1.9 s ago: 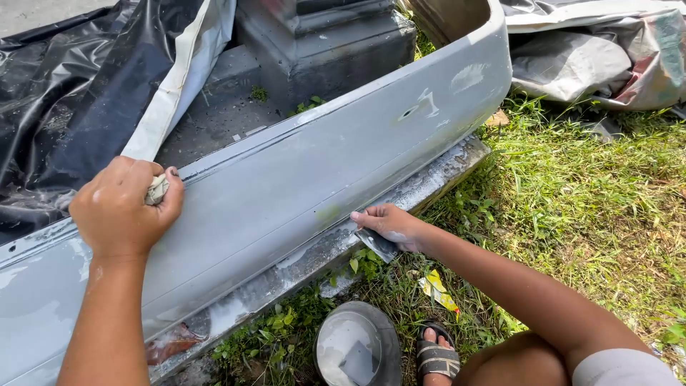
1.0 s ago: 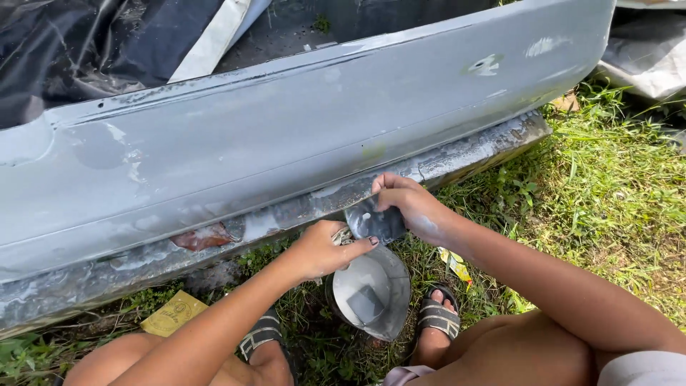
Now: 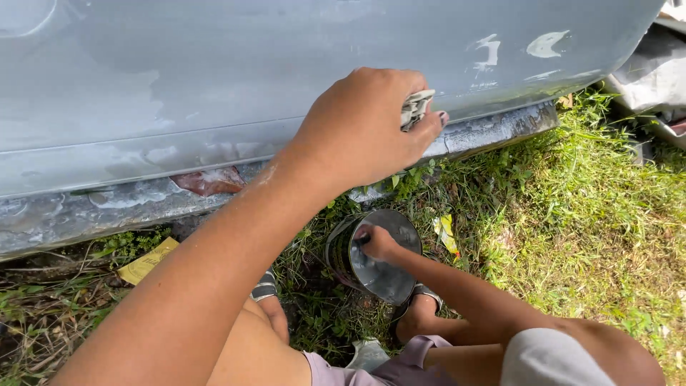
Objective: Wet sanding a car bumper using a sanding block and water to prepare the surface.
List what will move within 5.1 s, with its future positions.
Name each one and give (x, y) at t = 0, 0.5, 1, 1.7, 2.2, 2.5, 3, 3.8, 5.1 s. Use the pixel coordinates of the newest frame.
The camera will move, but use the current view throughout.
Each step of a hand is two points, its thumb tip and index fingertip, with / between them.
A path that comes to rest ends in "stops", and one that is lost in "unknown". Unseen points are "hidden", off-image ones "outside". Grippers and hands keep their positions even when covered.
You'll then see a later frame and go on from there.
crumpled off-white rag: (415, 108) (389, 100) (349, 61) outside outside (289, 11) outside (331, 94) outside
dark square of sandpaper: (363, 237) hidden hidden hidden hidden hidden (358, 249) (379, 93) outside
left hand: (442, 118)/(420, 102) (410, 106)/(394, 86) (365, 64)/(356, 68) outside/(283, 9) outside (311, 18)/outside outside (358, 100)/(339, 95) outside
right hand: (368, 247)/(356, 241) (345, 238)/(350, 237) (342, 246)/(340, 243) (355, 230)/(351, 237) (344, 252)/(344, 245) (348, 239)/(345, 241) (372, 256)/(350, 250) (430, 115)/(428, 80) (435, 38)/(488, 21)

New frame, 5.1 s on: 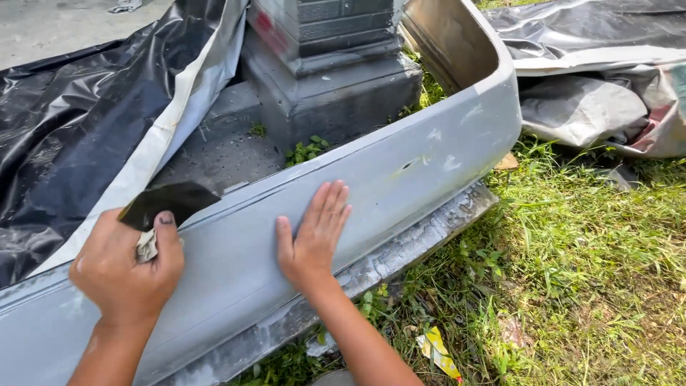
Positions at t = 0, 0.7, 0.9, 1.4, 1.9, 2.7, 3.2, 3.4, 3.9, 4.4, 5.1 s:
crumpled off-white rag: (147, 246) (288, 152) (287, 150) (275, 159) (280, 159) (278, 160) (281, 157) (280, 155) (288, 159) (293, 159) (293, 143)
dark square of sandpaper: (169, 204) (309, 123) (308, 123) (297, 132) (303, 131) (302, 130) (304, 129) (304, 127) (311, 131) (315, 132) (316, 112)
left hand: (157, 213)/(159, 216) (297, 138)/(279, 164) (296, 137)/(280, 162) (284, 145)/(267, 171) (290, 144)/(273, 169) (288, 144)/(272, 167) (291, 142)/(275, 165) (290, 142)/(274, 164) (298, 144)/(281, 167) (301, 145)/(287, 165) (307, 127)/(289, 153)
right hand: (283, 218)/(329, 185) (462, 113)/(485, 109) (425, 124)/(456, 124) (408, 125)/(442, 117) (451, 131)/(476, 131) (401, 152)/(432, 149) (451, 141)/(474, 145) (421, 163)/(450, 166) (426, 145)/(456, 145) (436, 117)/(463, 119) (337, 167)/(380, 150)

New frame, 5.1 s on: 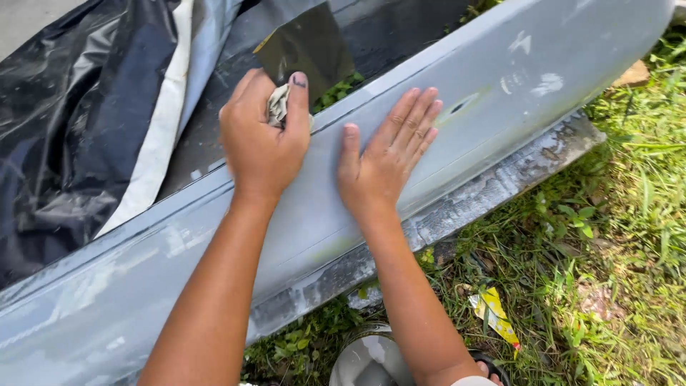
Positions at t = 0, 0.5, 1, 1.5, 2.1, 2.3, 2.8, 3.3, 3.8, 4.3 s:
crumpled off-white rag: (279, 105) outside (66, 340) (109, 285) (98, 289) (46, 306) outside outside (44, 350) outside
dark square of sandpaper: (305, 51) outside (84, 284) (114, 239) (103, 243) (43, 259) outside outside (40, 321) outside
left hand: (295, 77)/(275, 119) outside (76, 308)/(83, 327) (102, 255)/(105, 256) (85, 267)/(89, 273) (40, 287)/(54, 303) outside outside (45, 343)/(63, 354) outside
right hand: (353, 124)/(416, 93) outside/(74, 371) (269, 281)/(274, 236) (510, 105)/(555, 87) (277, 254)/(323, 216) (189, 312)/(222, 266) outside (217, 343)/(157, 329) (227, 357)/(172, 325) outside

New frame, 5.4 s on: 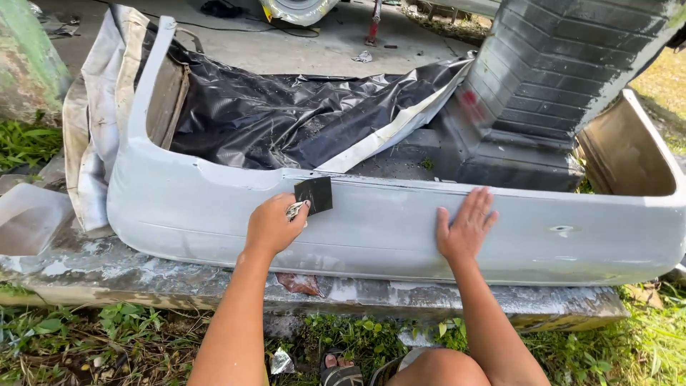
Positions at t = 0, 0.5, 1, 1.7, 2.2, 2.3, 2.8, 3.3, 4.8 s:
crumpled off-white rag: (295, 210) (208, 207) (91, 263) (82, 272) (91, 261) (90, 261) (94, 259) (140, 250) (233, 172)
dark square of sandpaper: (314, 195) (225, 187) (113, 239) (107, 249) (114, 238) (113, 239) (115, 237) (159, 231) (306, 230)
left hand: (305, 206)/(297, 220) (219, 202)/(210, 222) (100, 253)/(94, 273) (93, 265)/(82, 286) (101, 255)/(91, 273) (101, 254)/(91, 272) (104, 252)/(99, 269) (148, 244)/(137, 266) (234, 173)/(236, 175)
right hand: (441, 210)/(474, 189) (304, 246)/(312, 206) (229, 255)/(217, 218) (337, 222)/(344, 186) (295, 255)/(298, 206) (282, 253)/(282, 203) (208, 234)/(202, 180) (261, 297)/(242, 255) (301, 251)/(279, 241)

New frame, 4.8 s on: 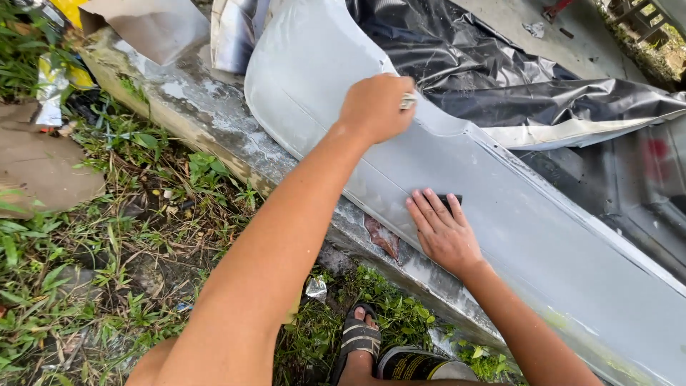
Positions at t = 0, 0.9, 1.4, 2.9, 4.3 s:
crumpled off-white rag: (407, 101) (381, 99) (331, 128) (329, 104) (330, 99)
dark square of sandpaper: (442, 207) (368, 153) (432, 204) (373, 143) (403, 180)
left hand: (409, 103)/(407, 105) (392, 98)/(390, 98) (338, 132)/(335, 131) (337, 107)/(314, 113) (335, 106)/(317, 110)
right hand: (420, 223)/(407, 201) (366, 171)/(352, 146) (432, 223)/(417, 198) (370, 168)/(355, 139) (398, 199)/(387, 173)

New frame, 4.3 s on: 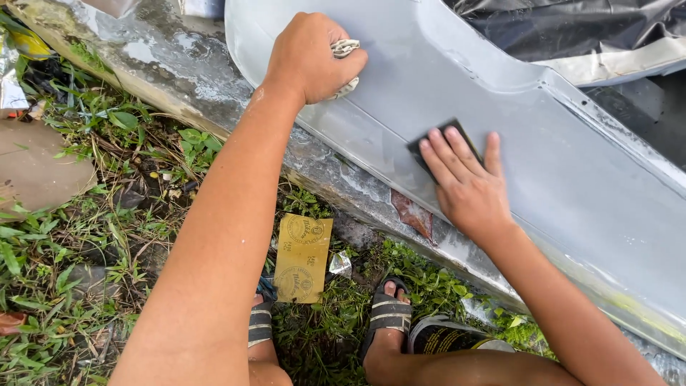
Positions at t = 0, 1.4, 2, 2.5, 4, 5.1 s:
dark square of sandpaper: (444, 151) (456, 157) (397, 93) (467, 173) (410, 121) (471, 162)
left hand: (352, 60)/(328, 71) (352, 55)/(324, 71) (352, 52)/(322, 66) (355, 52)/(331, 57) (357, 51)/(328, 66) (358, 56)/(327, 60)
right hand: (437, 175)/(423, 143) (453, 186)/(435, 148) (390, 124)/(373, 85) (461, 194)/(447, 166) (402, 153)/(386, 118) (472, 189)/(452, 157)

